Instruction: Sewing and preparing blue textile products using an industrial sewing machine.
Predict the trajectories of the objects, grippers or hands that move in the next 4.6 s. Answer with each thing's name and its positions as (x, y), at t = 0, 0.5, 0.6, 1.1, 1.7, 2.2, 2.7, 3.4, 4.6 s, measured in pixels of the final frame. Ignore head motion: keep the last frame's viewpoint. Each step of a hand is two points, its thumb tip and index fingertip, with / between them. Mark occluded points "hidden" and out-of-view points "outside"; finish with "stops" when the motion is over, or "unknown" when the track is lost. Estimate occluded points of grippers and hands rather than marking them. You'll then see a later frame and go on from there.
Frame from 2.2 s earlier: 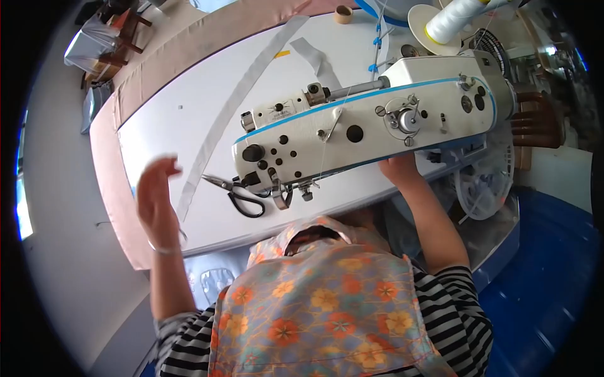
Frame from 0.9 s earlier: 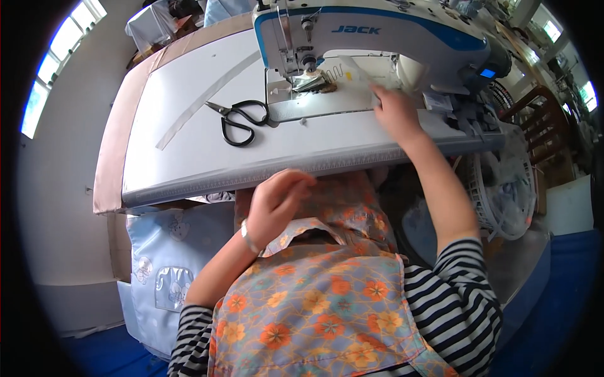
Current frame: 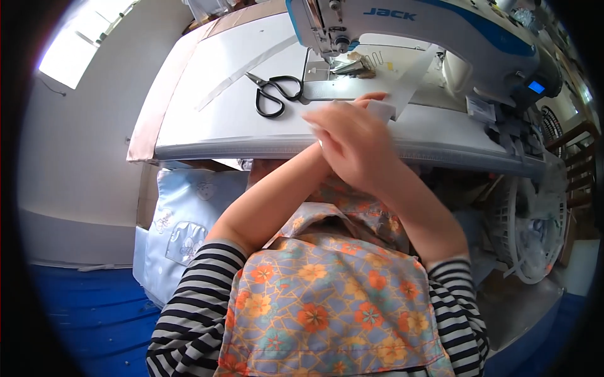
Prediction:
black-handled scissors: (272, 91) (250, 105) (283, 112) (420, 158) (422, 155) (437, 143) (444, 121) (418, 114) (418, 114)
long gray binding tape: (408, 87) (406, 80) (401, 78) (395, 100) (393, 102) (388, 104) (376, 96) (381, 74) (378, 73)
left hand: (382, 133)/(390, 117) (383, 127)/(395, 105) (370, 113)/(387, 99) (383, 100)/(389, 107) (378, 106)/(381, 112) (378, 108)/(377, 113) (356, 112)/(358, 108) (373, 98)/(376, 94) (381, 102)/(381, 95)
right hand: (325, 128)/(310, 117) (275, 109)/(259, 97) (325, 125)/(299, 87) (401, 173)/(419, 138) (407, 160)/(416, 142) (425, 154)/(426, 132) (448, 124)/(453, 105) (390, 65)/(393, 66) (381, 65)/(384, 61)

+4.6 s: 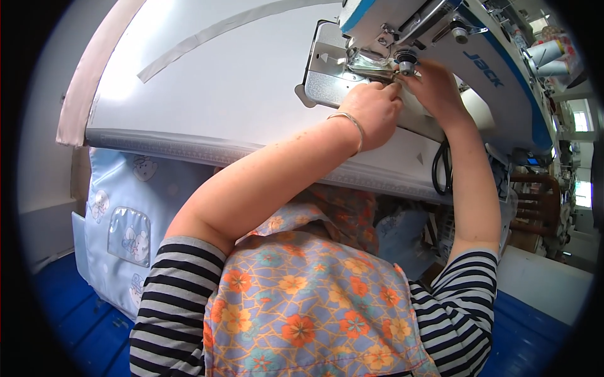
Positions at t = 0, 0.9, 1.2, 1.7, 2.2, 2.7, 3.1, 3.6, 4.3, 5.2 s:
black-handled scissors: (442, 164) (442, 164) (442, 164) (442, 164) (442, 164) (442, 164) (442, 164) (447, 159) (423, 175) (410, 123)
gray fabric strip offcut: (222, 27) (222, 27) (222, 27) (222, 27) (222, 27) (222, 27) (222, 27) (245, 33) hidden hidden
left hand: (388, 116)/(388, 106) (389, 114)/(395, 95) (388, 114)/(394, 95) (392, 115)/(392, 110) (393, 114)/(390, 113) (393, 113)/(389, 112) (363, 102)/(362, 99) (181, 82)/(184, 69) (212, 167)/(211, 161) (306, 87)/(312, 68)
right hand: (403, 74)/(406, 70) (400, 76)/(405, 72) (401, 75)/(407, 71) (397, 80)/(407, 75) (400, 77)/(404, 69) (401, 78)/(410, 75) (424, 98)/(427, 84) (455, 177)/(461, 169) (419, 182)/(426, 150) (405, 138)/(417, 106)

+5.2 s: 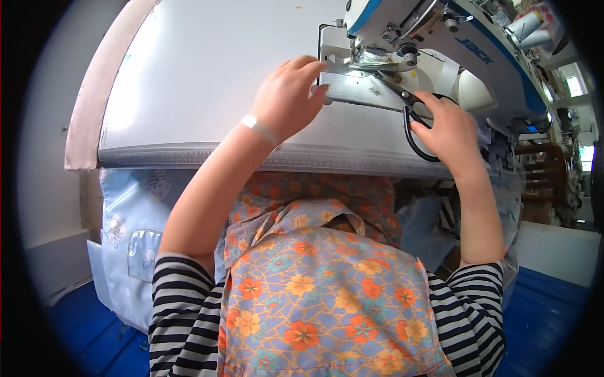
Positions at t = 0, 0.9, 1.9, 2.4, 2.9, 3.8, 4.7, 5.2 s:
black-handled scissors: (417, 108) (434, 112) (434, 112) (434, 112) (434, 112) (431, 110) (464, 123) (457, 136)
long gray binding tape: (423, 74) (412, 82) (422, 72) (422, 64) (421, 66) (415, 68) hidden hidden
left hand: (320, 87)/(322, 69) (346, 68)/(336, 65) (342, 65)/(336, 66) (341, 45)/(339, 39) (336, 41)/(337, 30) (290, 17)/(287, 8) (222, 215)/(219, 208) (232, 205)/(235, 210)
right hand: (414, 123)/(420, 93) (422, 85)/(424, 78) (429, 68)/(431, 58) (418, 127)/(421, 112) (417, 128)/(418, 115) (424, 119)/(431, 102) (468, 136)/(473, 128) (383, 219)/(381, 211)

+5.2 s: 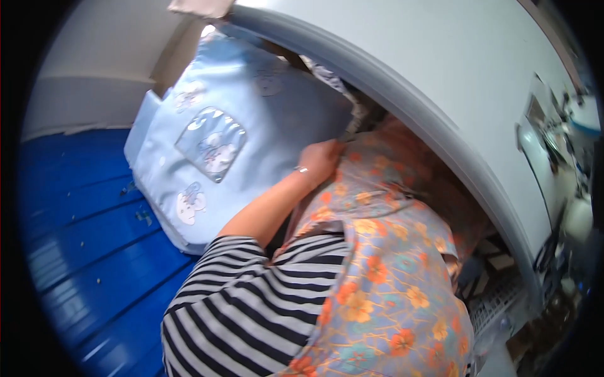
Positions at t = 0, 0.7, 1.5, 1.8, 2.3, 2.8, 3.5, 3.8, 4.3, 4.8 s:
large blue fabric panel with clear pocket: (231, 137) (233, 141) (120, 74) outside outside (379, 48) (383, 64) (384, 40) (395, 24) (395, 24)
left hand: (342, 149)/(339, 155) (336, 134)/(334, 120) (60, 84)/(72, 69) unknown
right hand: (447, 253)/(451, 246) (508, 252)/(509, 241) (499, 212)/(500, 209) (426, 195)/(437, 165) (397, 154)/(393, 141) (454, 251)/(460, 245) (407, 352)/(413, 350) (458, 313)/(457, 316) unknown

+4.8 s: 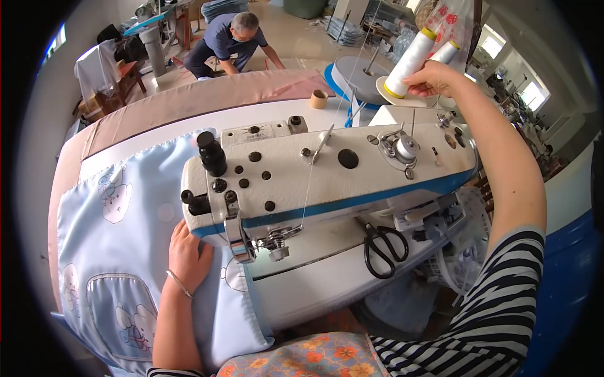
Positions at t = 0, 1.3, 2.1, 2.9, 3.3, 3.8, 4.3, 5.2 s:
thread stand with white cones: (423, 64) (392, 48) (392, 48) (388, 48) (389, 48) (389, 48) (389, 48) hidden
left hand: (205, 247)/(208, 229) (207, 245)/(208, 225) (210, 227)/(209, 212) (209, 245)/(209, 228) (208, 243)/(208, 226) (204, 245)/(206, 229) (202, 238)/(199, 225) (176, 188)/(177, 177)
right hand: (402, 83)/(402, 79) (490, 92)/(482, 85) (498, 177)/(493, 161) (368, 12)/(378, 15) outside/(402, 1) (437, 38)/(440, 37) (513, 104)/(516, 91) (415, 360)/(418, 356)

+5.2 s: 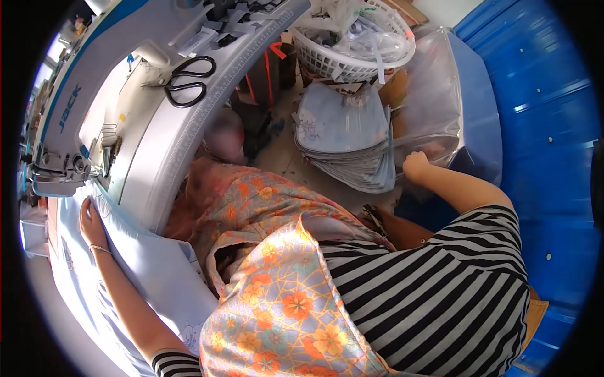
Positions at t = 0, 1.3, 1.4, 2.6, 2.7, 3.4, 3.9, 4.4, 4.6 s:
clear plastic sheet: (432, 108) (151, 122) (107, 142) (174, 287) (176, 291) (183, 304) (184, 287) stops
bunch of small blue fabric pieces: (342, 119) (342, 119) (342, 119) (338, 118) (337, 121) (344, 129) (335, 136) (320, 140) (310, 141)
left hand: (89, 206)/(86, 199) (183, 252)/(136, 188) (136, 269)/(96, 211) (110, 310)/(104, 310) (110, 312)/(104, 312) (107, 314)/(103, 314) (103, 311)/(100, 312) stops
right hand: (411, 173)/(410, 167) (93, 283)/(69, 271) (88, 309)/(63, 298) (321, 84)/(320, 85) (322, 83)/(321, 84) (294, 86)/(296, 85) (376, 146)/(390, 139) (356, 162)/(366, 159) (350, 162)/(361, 157)

